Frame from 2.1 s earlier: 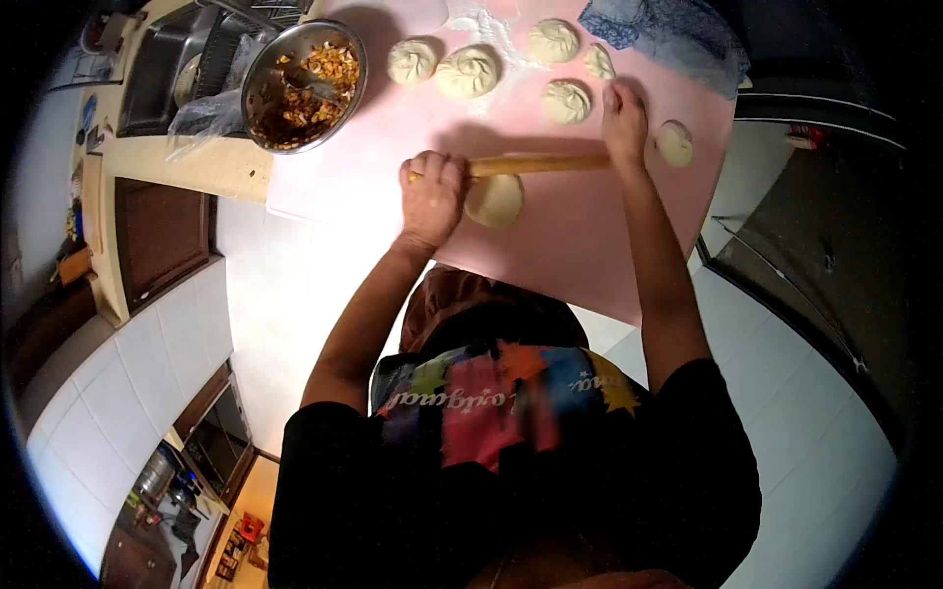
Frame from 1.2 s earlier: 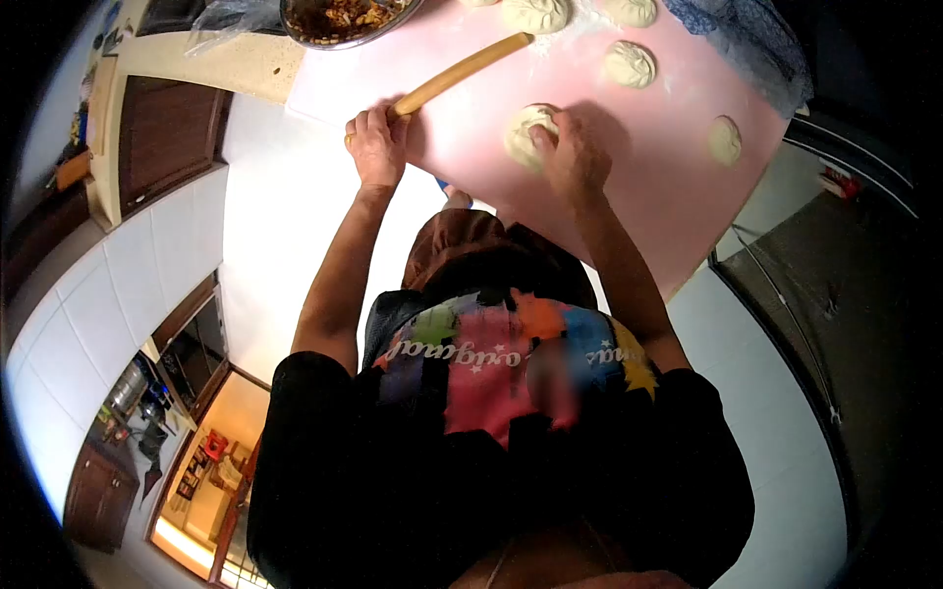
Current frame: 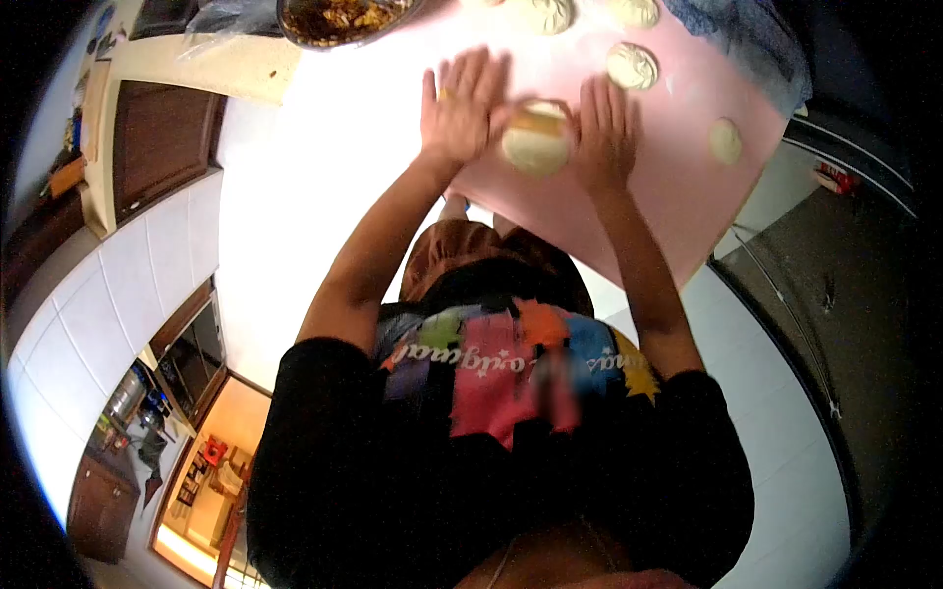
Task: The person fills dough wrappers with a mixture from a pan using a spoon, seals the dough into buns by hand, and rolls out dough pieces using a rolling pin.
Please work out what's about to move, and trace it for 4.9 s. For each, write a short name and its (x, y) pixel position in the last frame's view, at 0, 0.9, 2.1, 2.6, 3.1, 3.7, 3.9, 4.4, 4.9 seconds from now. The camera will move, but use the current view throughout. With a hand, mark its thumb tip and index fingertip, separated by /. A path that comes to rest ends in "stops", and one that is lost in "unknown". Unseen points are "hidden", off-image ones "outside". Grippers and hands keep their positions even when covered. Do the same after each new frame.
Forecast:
wooden rolling pin: (530, 121) (531, 157) (552, 206) (545, 192) (538, 201) (533, 187) (534, 145) (535, 139) (531, 129)
round dough wrapper: (536, 138) (536, 138) (539, 144) (511, 132) (498, 124) (503, 142) (511, 132) (505, 125) (501, 130)
left hand: (518, 119)/(493, 64) (502, 168)/(492, 126) (544, 118)/(534, 96) (507, 133)/(491, 107) (487, 112)/(475, 96) (494, 149)/(486, 147) (514, 107)/(504, 88) (498, 109)/(478, 97) (481, 115)/(470, 107)
right hand: (569, 120)/(592, 84) (564, 165)/(579, 134) (579, 212)/(575, 193) (558, 179)/(570, 143) (554, 182)/(568, 153) (546, 170)/(564, 139) (539, 79)/(562, 53) (530, 76)/(556, 50) (516, 66)/(541, 37)

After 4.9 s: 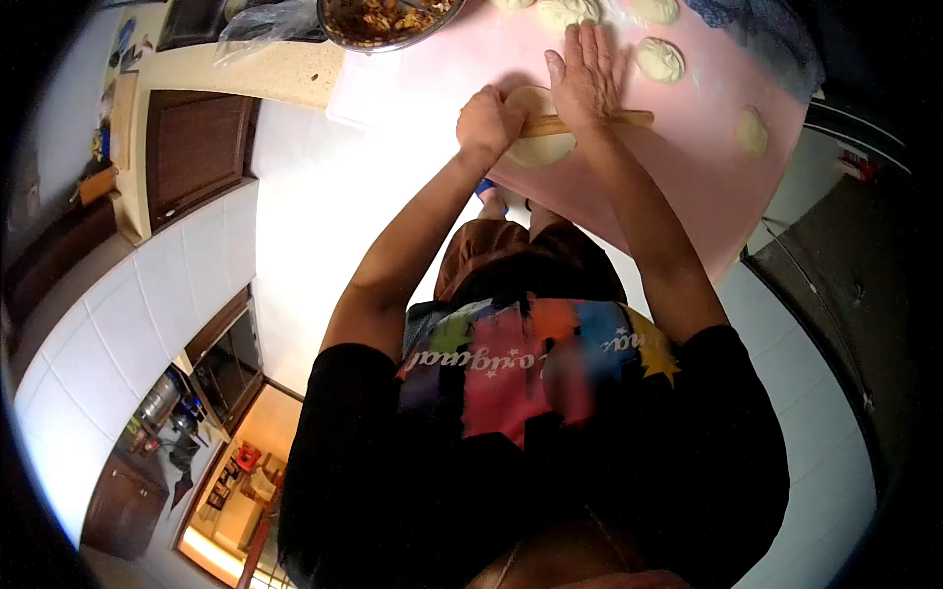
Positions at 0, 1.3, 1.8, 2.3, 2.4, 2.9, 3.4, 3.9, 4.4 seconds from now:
wooden rolling pin: (569, 124) (693, 129) stops
round dough wrapper: (539, 127) (607, 141) (489, 138) (313, 110) (313, 104) (315, 88) (324, 87) (325, 89) (326, 79)
metal spoon: outside outside outside outside outside outside outside (419, 42) (425, 42)
left hand: (520, 113)/(508, 106) (590, 143)/(590, 121) (448, 93)/(510, 66) (282, 85)/(320, 61) (275, 86)/(320, 64) (276, 73)/(323, 46) (284, 74)/(330, 45) (284, 75)/(335, 52) (285, 67)/(335, 44)
right hand: (550, 65)/(570, 36) (618, 146)/(605, 115) (422, 216)/(421, 88) (387, 1)/outside (399, 0)/outside (413, 4)/outside (413, 0)/outside (408, 28)/(407, 30) (410, 31)/(410, 39)

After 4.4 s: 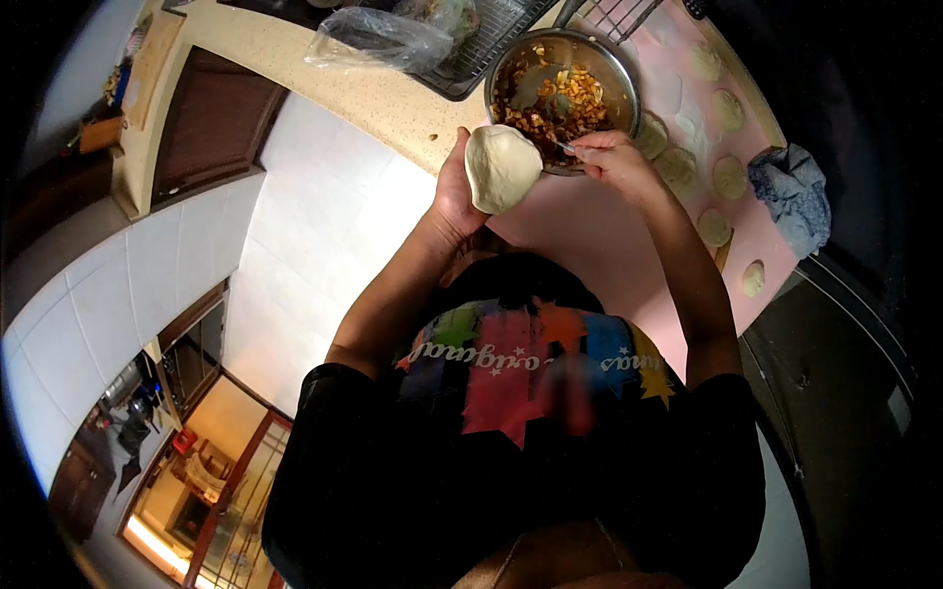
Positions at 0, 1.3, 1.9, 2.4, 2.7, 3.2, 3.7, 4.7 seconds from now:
round dough wrapper: (501, 168) (529, 117) (502, 171) (500, 163) (503, 158) (556, 114) (558, 117) (537, 128)
metal spoon: (560, 144) (625, 103) (576, 148) (581, 147) (591, 132) (581, 112) (565, 119) (602, 140)
left hand: (456, 129)/(510, 130) (474, 78)/(533, 78) (455, 133)/(508, 137) (450, 125)/(508, 126) (450, 123)/(508, 119) (496, 76)/(561, 70) (496, 69)/(561, 70) (474, 83)/(537, 78)
right hand: (576, 151)/(567, 152) (638, 143)/(639, 118) (588, 157)/(585, 153) (598, 152)/(588, 147) (613, 150)/(604, 144) (612, 169)/(608, 145) (605, 177)/(601, 156) (613, 185)/(610, 176)

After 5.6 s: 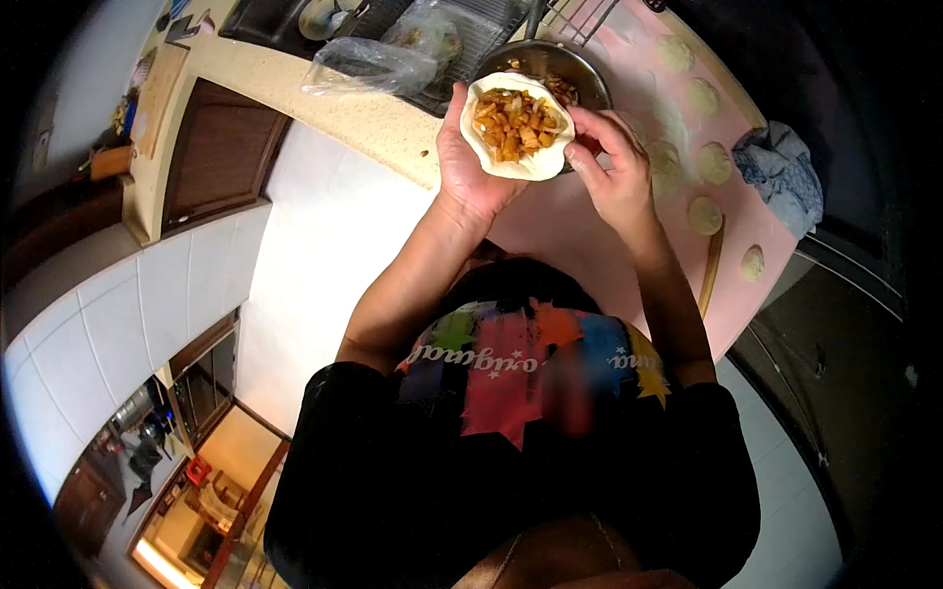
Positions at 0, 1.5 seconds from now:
round dough wrapper: (516, 127) (551, 141)
left hand: (451, 87)/(518, 80) (545, 92)/(561, 99)
right hand: (567, 148)/(570, 117) (589, 129)/(590, 115)

